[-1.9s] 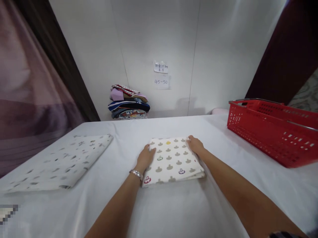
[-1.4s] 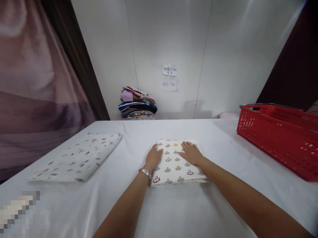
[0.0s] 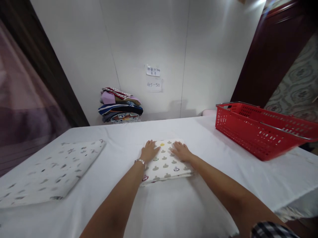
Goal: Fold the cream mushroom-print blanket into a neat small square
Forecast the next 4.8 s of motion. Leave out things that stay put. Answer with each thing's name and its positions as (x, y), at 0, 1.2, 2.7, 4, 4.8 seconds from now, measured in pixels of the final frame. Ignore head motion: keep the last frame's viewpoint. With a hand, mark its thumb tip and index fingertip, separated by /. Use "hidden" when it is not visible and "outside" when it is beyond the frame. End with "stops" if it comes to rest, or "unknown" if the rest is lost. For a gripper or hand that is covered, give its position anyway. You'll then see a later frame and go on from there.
cream mushroom-print blanket: (165, 160) (169, 175) stops
left hand: (158, 147)/(155, 142) (157, 151)/(156, 149) (154, 151)/(150, 158) (149, 152)/(147, 157) (161, 162)/(157, 154)
right hand: (171, 152)/(173, 145) (178, 145)/(178, 147) (175, 142)/(176, 144) (174, 142)/(173, 144) (163, 155)/(163, 147)

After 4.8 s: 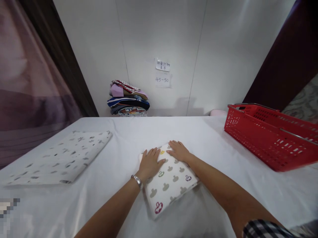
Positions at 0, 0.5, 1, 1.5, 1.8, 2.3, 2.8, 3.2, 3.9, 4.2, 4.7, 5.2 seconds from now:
cream mushroom-print blanket: (169, 172) (170, 171) (171, 170) (170, 167) (166, 164) (168, 164) (167, 162) (169, 164) (167, 164) (162, 164) (162, 161) (175, 176)
left hand: (164, 159)/(160, 150) (164, 158)/(161, 150) (164, 158)/(161, 149) (171, 206)/(172, 181) (151, 190)/(160, 177) (158, 190)/(164, 177) (156, 189)/(164, 177) (157, 188)/(163, 175) (152, 192)/(158, 177) (131, 169)/(132, 160) (140, 162)/(131, 155) (145, 163)/(141, 160)
right hand: (167, 151)/(167, 144) (171, 148)/(173, 141) (185, 147)/(184, 143) (207, 182)/(199, 169) (198, 174)/(188, 164) (199, 177)/(191, 170) (197, 172)/(191, 169) (195, 159)/(188, 156) (193, 167)/(191, 162) (187, 185)/(184, 185) (184, 150)/(183, 147) (203, 185)/(201, 176)

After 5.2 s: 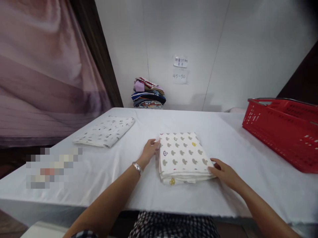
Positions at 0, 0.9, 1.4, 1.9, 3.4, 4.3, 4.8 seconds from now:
cream mushroom-print blanket: (184, 155) (183, 156) (184, 156) (184, 155) (183, 157) (180, 137) (182, 139)
left hand: (160, 141)/(156, 140) (167, 162)/(164, 165) (167, 165)/(165, 165) (164, 148)/(162, 151) (165, 136)/(162, 131) (162, 147)/(162, 138) (164, 153)/(168, 148)
right hand: (210, 166)/(209, 160) (197, 155)/(195, 147) (180, 171)/(170, 168) (181, 177)/(171, 177) (205, 161)/(207, 151) (186, 146)/(183, 141) (202, 153)/(195, 149)

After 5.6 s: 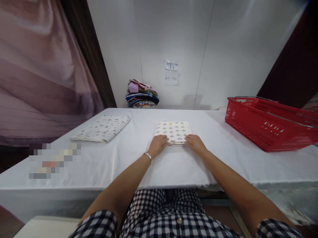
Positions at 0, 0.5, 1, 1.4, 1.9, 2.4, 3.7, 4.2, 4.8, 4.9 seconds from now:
left hand: (168, 143)/(170, 140) (167, 139)/(168, 140) (169, 142)/(170, 139) (164, 135)/(168, 132) (160, 143)/(168, 139) (159, 144)/(165, 138) (183, 153)/(186, 141) stops
right hand: (188, 141)/(184, 140) (191, 144)/(187, 139) (192, 139)/(188, 136) (192, 129)/(187, 127) (192, 142)/(186, 139) (192, 143)/(185, 137) (174, 134)/(176, 130) (185, 126)/(187, 125) (186, 123)/(187, 124) (187, 123)/(188, 124)

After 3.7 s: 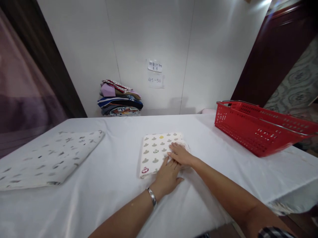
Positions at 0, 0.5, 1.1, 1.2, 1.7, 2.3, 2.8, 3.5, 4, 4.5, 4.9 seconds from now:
left hand: (184, 180)/(185, 162) (184, 180)/(184, 162) (184, 180)/(184, 162) (184, 180)/(184, 162) (184, 179)/(184, 162) (184, 179)/(184, 162) (184, 180)/(184, 162) (184, 179)/(184, 162) (184, 179)/(184, 162) (175, 172)/(177, 162) (153, 155)/(147, 147)
right hand: (168, 153)/(169, 146) (179, 139)/(181, 137) (179, 134)/(180, 134) (180, 134)/(181, 134) (181, 141)/(184, 143) (182, 139)/(183, 137) (183, 137)/(185, 135) (182, 134)/(183, 132) (180, 152)/(180, 145) (179, 155)/(178, 147) (180, 155)/(179, 148)

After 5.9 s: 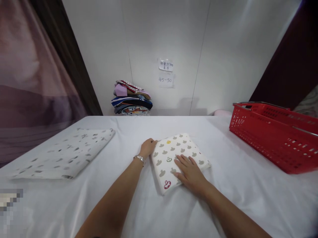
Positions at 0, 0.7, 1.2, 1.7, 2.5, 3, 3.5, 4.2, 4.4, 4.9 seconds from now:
cream mushroom-print blanket: (178, 158) (181, 172) (181, 174) stops
left hand: (157, 141)/(155, 144) (154, 161)/(148, 173) (158, 162)/(151, 173) (157, 162)/(151, 173) (154, 160)/(156, 161) (156, 160)/(158, 164) (158, 161)/(153, 174) stops
right hand: (176, 173)/(173, 160) (193, 160)/(190, 156) (167, 153)/(168, 143) (175, 139)/(173, 139) (170, 138)/(172, 139) (171, 136)/(172, 138) (171, 136)/(172, 138) (171, 138)/(170, 137) (173, 137)/(174, 138) (179, 141)/(179, 143)

